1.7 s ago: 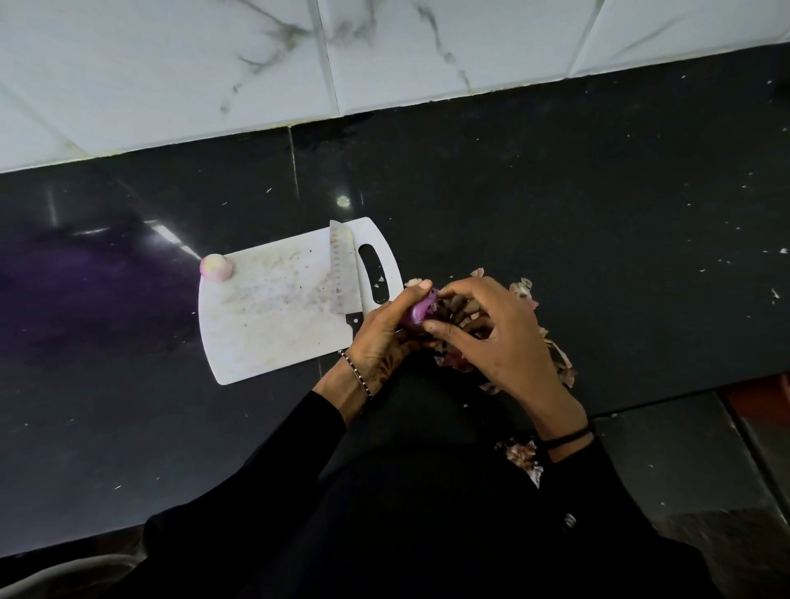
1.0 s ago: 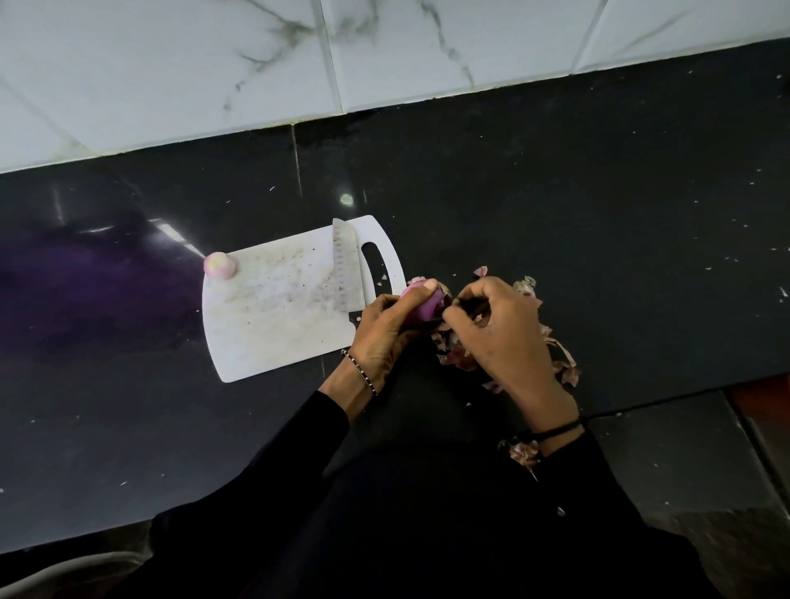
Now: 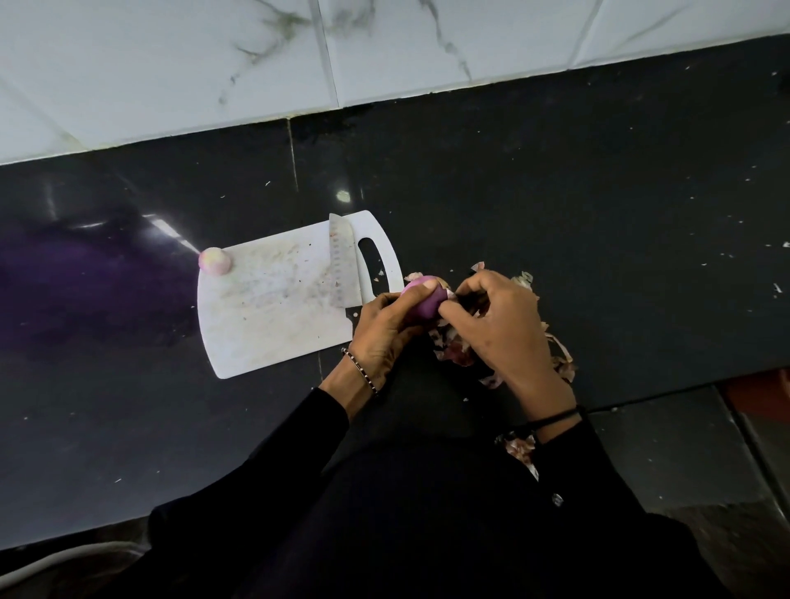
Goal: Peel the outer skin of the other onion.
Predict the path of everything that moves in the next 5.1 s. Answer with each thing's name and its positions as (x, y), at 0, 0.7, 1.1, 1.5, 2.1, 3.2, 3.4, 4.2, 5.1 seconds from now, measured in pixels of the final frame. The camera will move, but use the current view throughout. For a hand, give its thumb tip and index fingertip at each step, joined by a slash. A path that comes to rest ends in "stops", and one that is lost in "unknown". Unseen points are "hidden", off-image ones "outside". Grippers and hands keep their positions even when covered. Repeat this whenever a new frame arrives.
large red onion: (425, 299) (427, 297) (408, 286) (422, 292) (423, 293) (425, 293) (424, 295) (435, 308) (453, 342)
left hand: (432, 288)/(427, 301) (426, 283)/(435, 289) (400, 267)/(419, 284) (413, 275)/(431, 285) (425, 284)/(436, 294) (409, 271)/(433, 286) (408, 272)/(431, 290) (434, 303)/(438, 304) (456, 326)/(469, 331)
right hand: (441, 300)/(454, 298) (455, 294)/(466, 298) (465, 294)/(477, 300) (460, 288)/(454, 291) (456, 292)/(455, 292) (490, 277)/(477, 281) (494, 278)/(479, 280) (499, 276)/(507, 281) (476, 242)/(424, 259)

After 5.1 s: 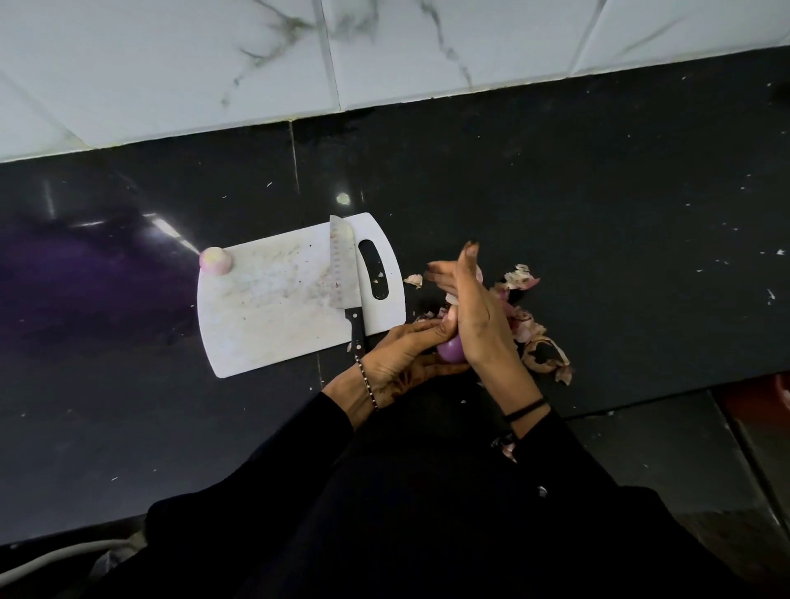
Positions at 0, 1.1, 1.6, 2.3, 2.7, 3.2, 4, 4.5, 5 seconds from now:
large red onion: (452, 343) (445, 323) (440, 318) (433, 312) (431, 314) (439, 314) (448, 323) (451, 322) (461, 331)
left hand: (455, 328)/(467, 333) (421, 279)/(473, 309) (425, 281)/(452, 316) (421, 269)/(464, 308) (417, 270)/(462, 308) (424, 268)/(462, 305) (446, 297)/(456, 302) (450, 300)/(456, 296) (474, 357)/(464, 301)
right hand: (475, 245)/(424, 261) (486, 240)/(440, 272) (421, 261)/(434, 248) (441, 293)/(436, 273) (445, 283)/(437, 287) (477, 269)/(448, 273) (482, 256)/(462, 279) (476, 253)/(458, 278) (496, 261)/(487, 266)

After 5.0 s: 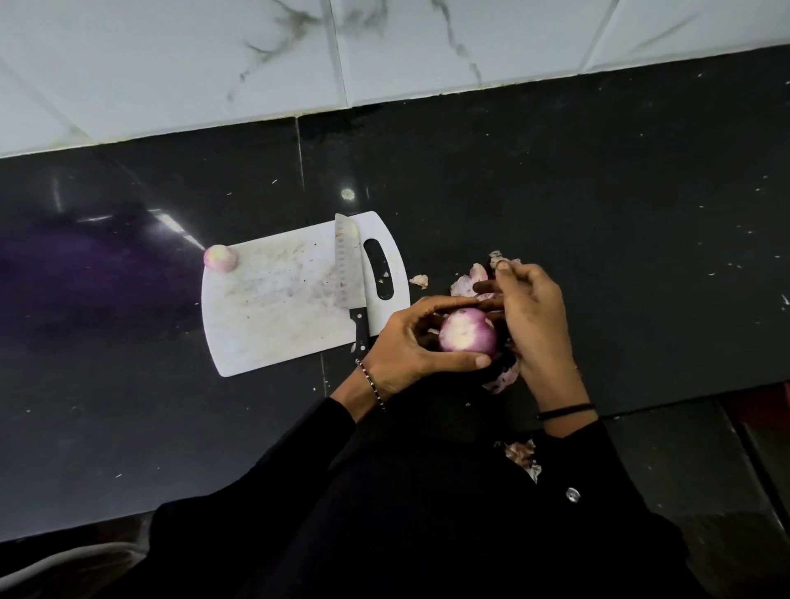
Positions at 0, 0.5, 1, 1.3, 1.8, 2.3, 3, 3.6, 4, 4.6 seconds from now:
large red onion: (468, 335) (464, 329) (467, 327) (467, 328) (474, 339) (442, 311) (432, 305) (432, 307) (444, 318) (442, 320)
left hand: (480, 361)/(471, 304) (477, 358)/(462, 298) (474, 359)/(460, 303) (481, 358)/(467, 297) (484, 368)/(477, 304) (435, 309)/(462, 304) (415, 283)/(457, 305) (421, 281)/(447, 302) (439, 297)/(456, 309) (446, 301)/(449, 318)
right hand: (504, 264)/(495, 268) (480, 254)/(472, 269) (518, 242)/(495, 260) (489, 258)/(484, 273) (499, 245)/(496, 285) (514, 253)/(492, 277) (492, 228)/(460, 250) (535, 240)/(483, 249) (472, 233)/(417, 244) (475, 243)/(434, 266)

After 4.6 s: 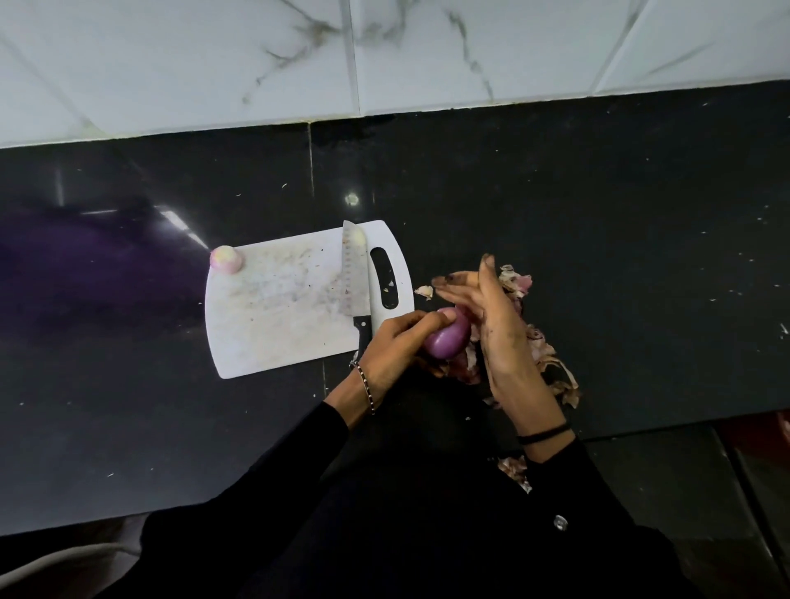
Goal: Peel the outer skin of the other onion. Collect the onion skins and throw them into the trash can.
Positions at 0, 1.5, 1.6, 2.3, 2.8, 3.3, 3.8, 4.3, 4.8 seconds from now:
large red onion: (447, 332) (273, 273) (272, 274) (272, 271) (236, 243) stops
white cutting board: (306, 300) (306, 300) (306, 300) (306, 300) (306, 300) (306, 300) (305, 295) (281, 277) (277, 271)
left hand: (452, 314)/(454, 331) (283, 295)/(253, 255) (282, 296)/(252, 254) (299, 295)/(264, 251) (345, 329)/(342, 307) (334, 359)/(330, 331) (329, 354)/(321, 329) (295, 335)/(297, 314) (362, 317)/(345, 285)
right hand: (484, 258)/(442, 278) (295, 244)/(276, 249) (294, 244)/(275, 249) (316, 258)/(301, 268) (378, 298)/(378, 288) (401, 311)/(408, 306) (399, 304)/(404, 302) (372, 296)/(379, 290) (385, 291)/(386, 283)

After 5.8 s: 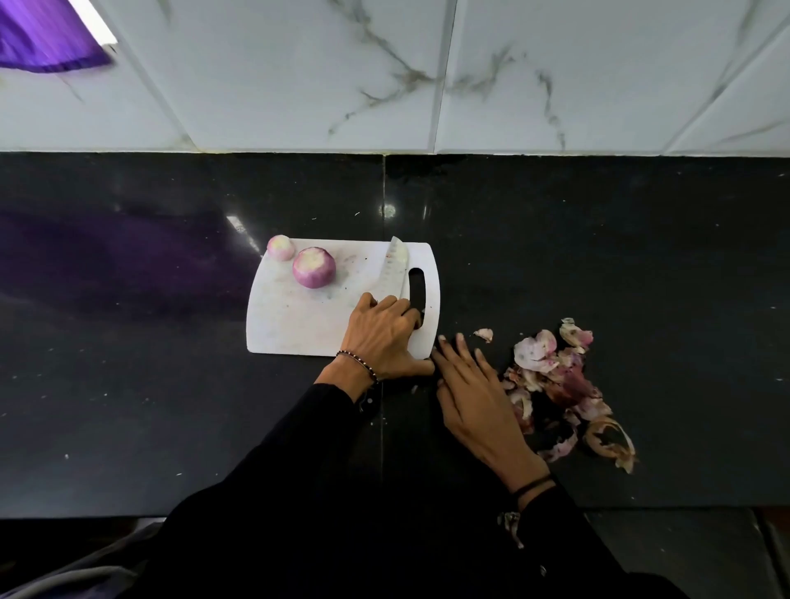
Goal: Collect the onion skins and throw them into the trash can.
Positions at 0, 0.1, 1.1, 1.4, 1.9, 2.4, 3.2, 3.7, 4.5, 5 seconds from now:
pile of onion skins: (559, 383) (559, 383) (559, 383) (559, 383) (559, 383) (559, 383) (559, 383) (546, 372) (546, 374) (536, 368)
left hand: (437, 363)/(411, 328) (436, 362)/(411, 327) (432, 355)/(416, 326) (415, 334)/(416, 323) (429, 342)/(425, 333) (440, 341)/(437, 333) (495, 340)/(485, 309) (525, 356)/(520, 327) (541, 364)/(524, 335) (535, 355)/(540, 328)
right hand: (443, 379)/(434, 346) (437, 379)/(432, 346) (430, 400)/(431, 359) (410, 427)/(404, 385) (435, 372)/(448, 335) (452, 340)/(481, 309) (587, 403)/(625, 385) (559, 383)/(589, 358) (564, 373)/(574, 349) (549, 355)/(542, 341)

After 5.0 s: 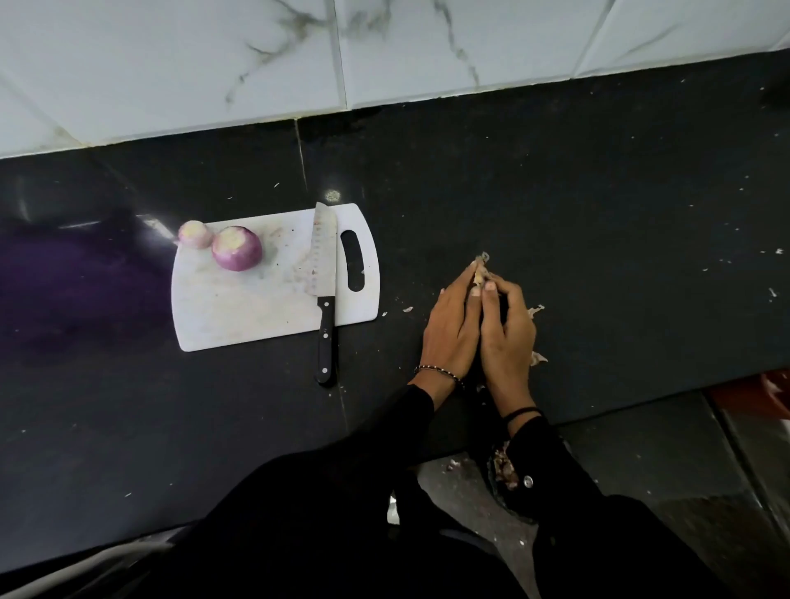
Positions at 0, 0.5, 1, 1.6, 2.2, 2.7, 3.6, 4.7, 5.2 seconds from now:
pile of onion skins: (481, 303) (482, 320) (490, 347) (563, 420) (575, 485) (556, 480) (517, 465) stops
left hand: (477, 289)/(478, 263) (466, 282)/(480, 282) (482, 310)/(485, 303) (584, 397)/(583, 387) (599, 464)/(598, 450) (575, 454)/(579, 447) (541, 450)/(551, 457) (599, 438)/(605, 445) (477, 375)/(466, 348)
right hand: (490, 286)/(483, 275) (481, 290)/(478, 279) (481, 317)/(486, 304) (591, 409)/(592, 390) (612, 477)/(611, 460) (579, 458)/(577, 448) (580, 466)/(569, 467) (625, 439)/(614, 445) (497, 383)/(512, 340)

